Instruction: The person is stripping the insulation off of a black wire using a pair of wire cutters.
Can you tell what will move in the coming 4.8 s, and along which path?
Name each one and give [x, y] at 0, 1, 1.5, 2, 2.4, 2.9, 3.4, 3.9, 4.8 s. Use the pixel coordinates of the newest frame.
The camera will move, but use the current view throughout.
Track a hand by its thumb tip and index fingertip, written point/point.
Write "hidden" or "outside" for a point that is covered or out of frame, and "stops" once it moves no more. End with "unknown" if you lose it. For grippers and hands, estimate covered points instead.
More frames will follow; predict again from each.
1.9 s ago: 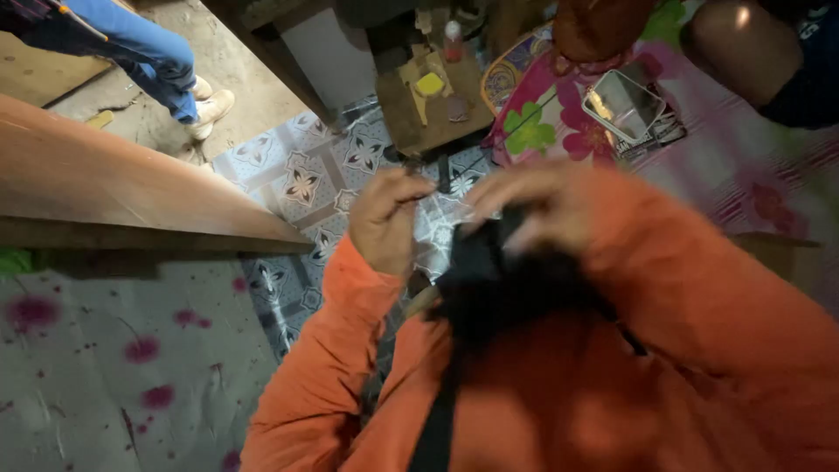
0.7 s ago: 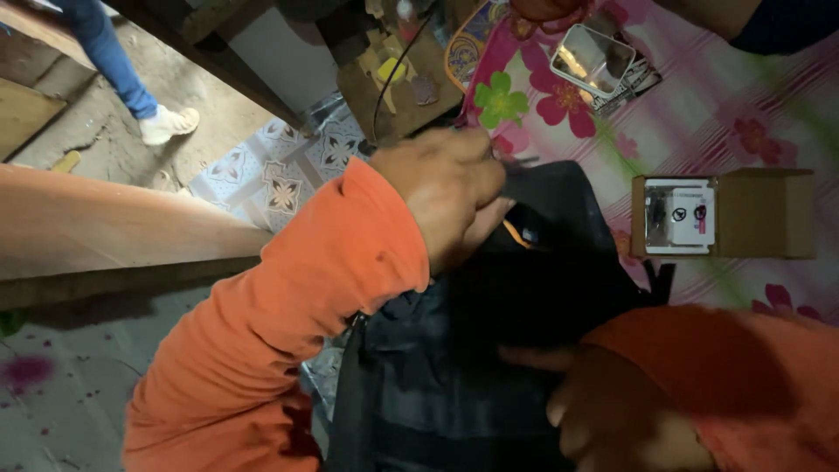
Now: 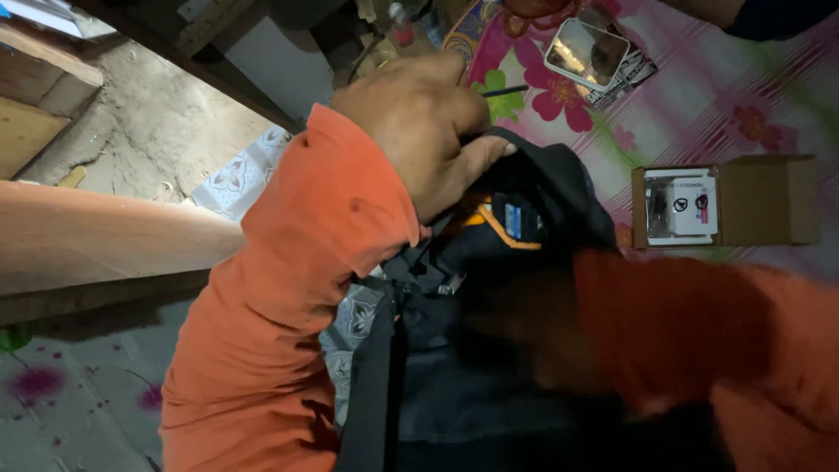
orange-handled wire cutters: [496, 223] [520, 221] [552, 184] [468, 181] [463, 205] [548, 182] [477, 182] [457, 202] [445, 208]
thin black wire: [501, 92] [481, 133] [512, 133] [444, 119] [473, 105] [447, 155] [441, 176] [437, 190] [429, 156]
left hand: [503, 146]/[467, 135] [493, 178]/[474, 162] [498, 219]/[513, 166] [440, 163]/[469, 141] [435, 182]/[455, 128] [429, 185]/[442, 166] [435, 192]/[448, 180] [430, 207]/[439, 198] [427, 212]/[439, 205]
right hand: [552, 359]/[504, 319] [577, 249]/[575, 236] [640, 202]/[688, 177] [602, 198]/[506, 164] [507, 244]/[478, 236] [561, 220]/[555, 167] [510, 219]/[507, 181] [495, 240]/[484, 201] [480, 236]/[472, 207]

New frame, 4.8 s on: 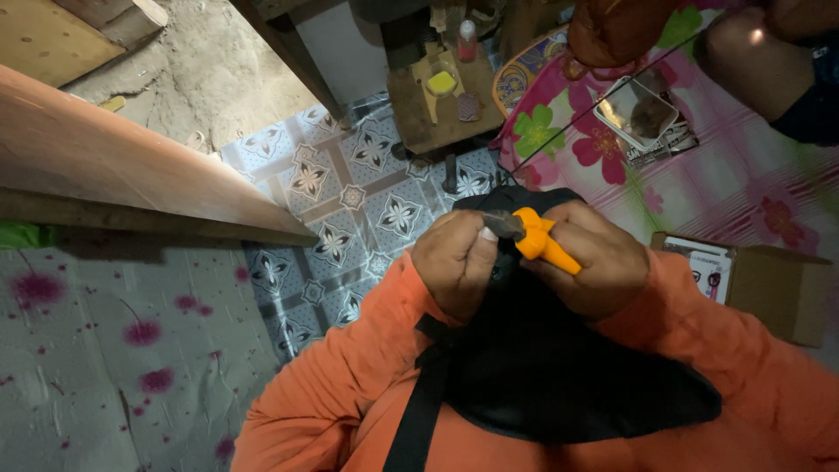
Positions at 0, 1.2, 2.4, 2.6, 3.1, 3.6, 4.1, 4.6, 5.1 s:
orange-handled wire cutters: [530, 235] [585, 233] [603, 237] [605, 238] [613, 240] [613, 239] [619, 223] [570, 227] [573, 229]
thin black wire: [509, 177] [519, 221] [523, 227] [521, 228] [527, 233] [527, 232] [520, 213] stops
left hand: [493, 231]/[504, 226] [499, 234]/[509, 212] [504, 236]/[515, 221] [512, 244]/[510, 221] [516, 250]/[516, 227] [514, 247]/[516, 225] [510, 232]/[518, 211] [511, 224]/[512, 212] [512, 228]/[510, 216]
right hand: [530, 265]/[530, 235] [593, 282]/[582, 231] [608, 285]/[606, 246] [613, 285]/[611, 245] [629, 289]/[614, 257] [624, 286]/[612, 270] [615, 280]/[611, 246] [572, 273]/[571, 235] [574, 274]/[574, 231]

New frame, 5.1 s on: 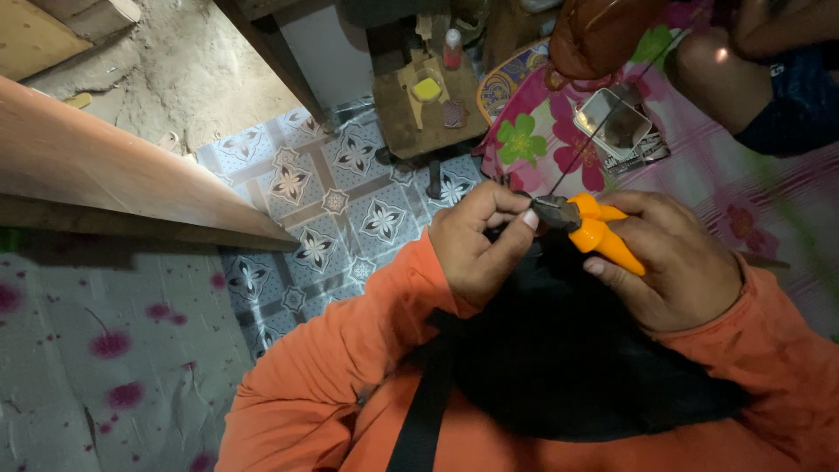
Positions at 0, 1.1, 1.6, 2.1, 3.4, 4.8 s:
orange-handled wire cutters: [586, 224] [588, 229] [584, 234] [564, 239] [573, 230] [639, 228]
thin black wire: [537, 202] [539, 204] [536, 207] [523, 203] [534, 199] [574, 223]
left hand: [529, 221]/[525, 210] [526, 214]/[525, 196] [522, 211]/[520, 206] [525, 204]/[514, 205] [536, 221]/[534, 206] [555, 239]/[564, 217]
right hand: [588, 268]/[587, 226] [587, 274]/[591, 245] [583, 278]/[594, 246] [560, 281]/[558, 270] [567, 269]/[567, 249] [668, 274]/[670, 218]

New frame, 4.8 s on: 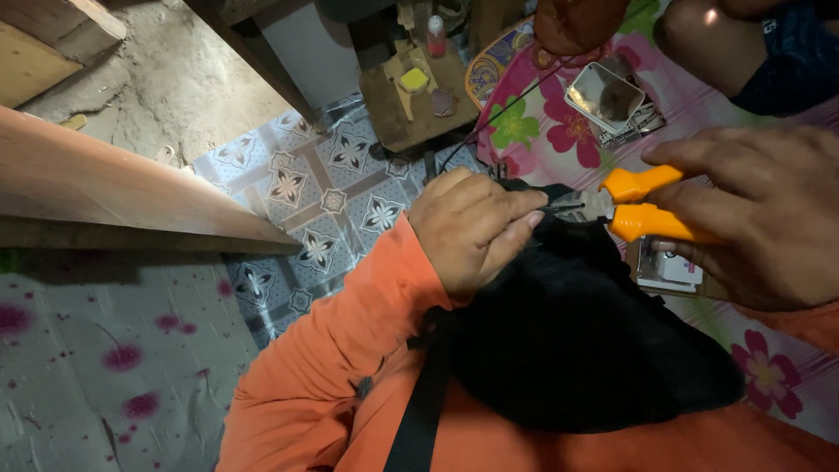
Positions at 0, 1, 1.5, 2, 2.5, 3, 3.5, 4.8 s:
orange-handled wire cutters: [624, 205] [624, 210] [621, 216] [587, 206] [580, 206] [580, 210] [581, 228] [556, 205]
thin black wire: [552, 206] [554, 210] [555, 217] [525, 189] [523, 188] [524, 190] [536, 197] [565, 174]
left hand: [535, 223]/[541, 201] [537, 227]/[544, 207] [537, 230]/[540, 211] [518, 204]/[515, 195] [519, 206]/[516, 198] [520, 211]/[516, 200] [529, 216]/[525, 188] [516, 169]/[517, 157]
right hand: [656, 248]/[653, 192] [651, 259]/[646, 204] [649, 262]/[649, 210] [594, 255]/[589, 205] [584, 253]/[581, 202] [581, 258]/[571, 205] [588, 277]/[565, 224] [549, 239]/[539, 231]

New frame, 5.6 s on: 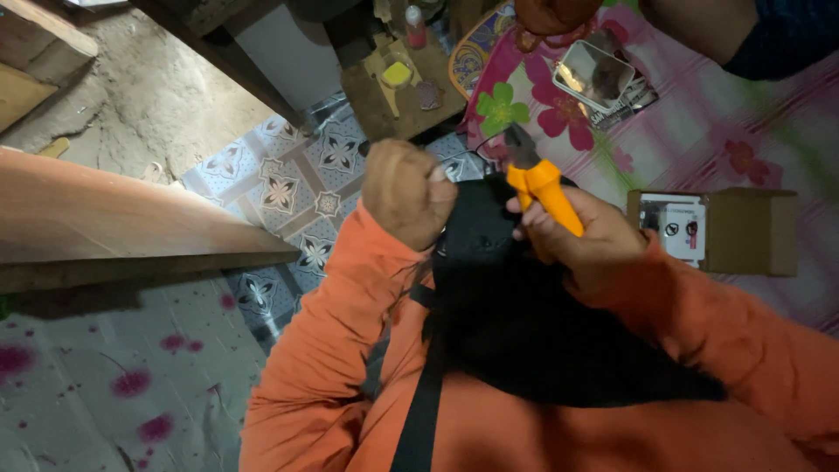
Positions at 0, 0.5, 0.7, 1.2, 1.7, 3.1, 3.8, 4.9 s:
orange-handled wire cutters: [537, 180] [557, 198] [565, 194] [610, 212] [709, 122] [586, 86] [598, 91] [596, 88]
thin black wire: [475, 148] [433, 167] [452, 178] [492, 202] [500, 168] [520, 182] [519, 176] [517, 183]
left hand: [449, 174]/[439, 166] [386, 179]/[396, 153] [503, 219]/[506, 154] [461, 140]/[471, 128] [492, 185]/[500, 172] [514, 210]/[516, 191] [514, 204]/[516, 169] [512, 205]/[515, 174]
right hand: [538, 222]/[523, 219] [554, 235]/[542, 234] [560, 238]/[547, 225] [611, 253]/[596, 205] [663, 191]/[694, 127] [527, 171]/[540, 164] [540, 173]/[549, 163] [575, 154]/[554, 110]

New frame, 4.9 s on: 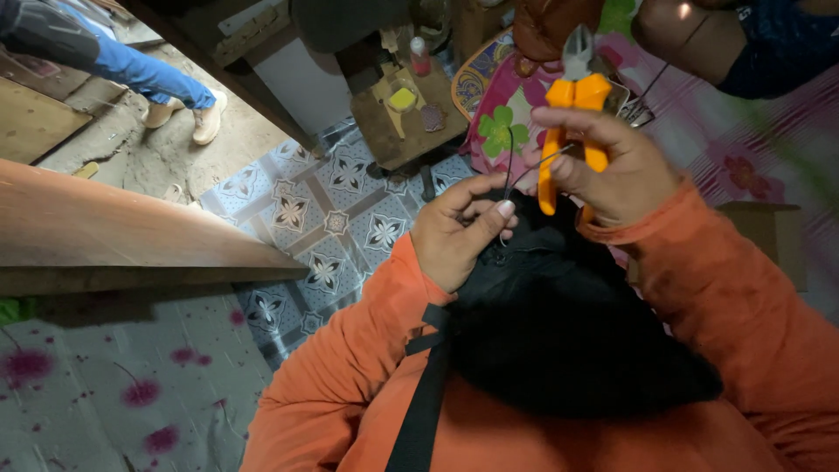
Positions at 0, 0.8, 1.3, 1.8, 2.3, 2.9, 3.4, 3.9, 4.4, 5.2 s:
orange-handled wire cutters: [577, 100] [560, 120] [548, 135] [537, 143] [545, 144] [543, 148] [535, 151] [535, 153] [532, 156] [547, 149]
thin black wire: [509, 190] [505, 189] [501, 191] [504, 199] [504, 192] [497, 196] [493, 200] [490, 204] [500, 214] [505, 210]
left hand: [505, 212]/[507, 182] [486, 188]/[489, 165] [452, 173]/[460, 167] [491, 203]/[476, 165] [484, 178]/[460, 121] [452, 173]/[440, 142] [447, 172]/[436, 135] [444, 181]/[444, 145] [492, 221]/[490, 197] [507, 229]/[504, 216]
right hand: [560, 161]/[540, 121] [541, 167]/[528, 167] [551, 154]/[535, 159] [546, 155]/[528, 159] [546, 164]/[533, 166] [544, 166]/[529, 170] [535, 172]/[521, 174] [536, 172]/[522, 174] stops

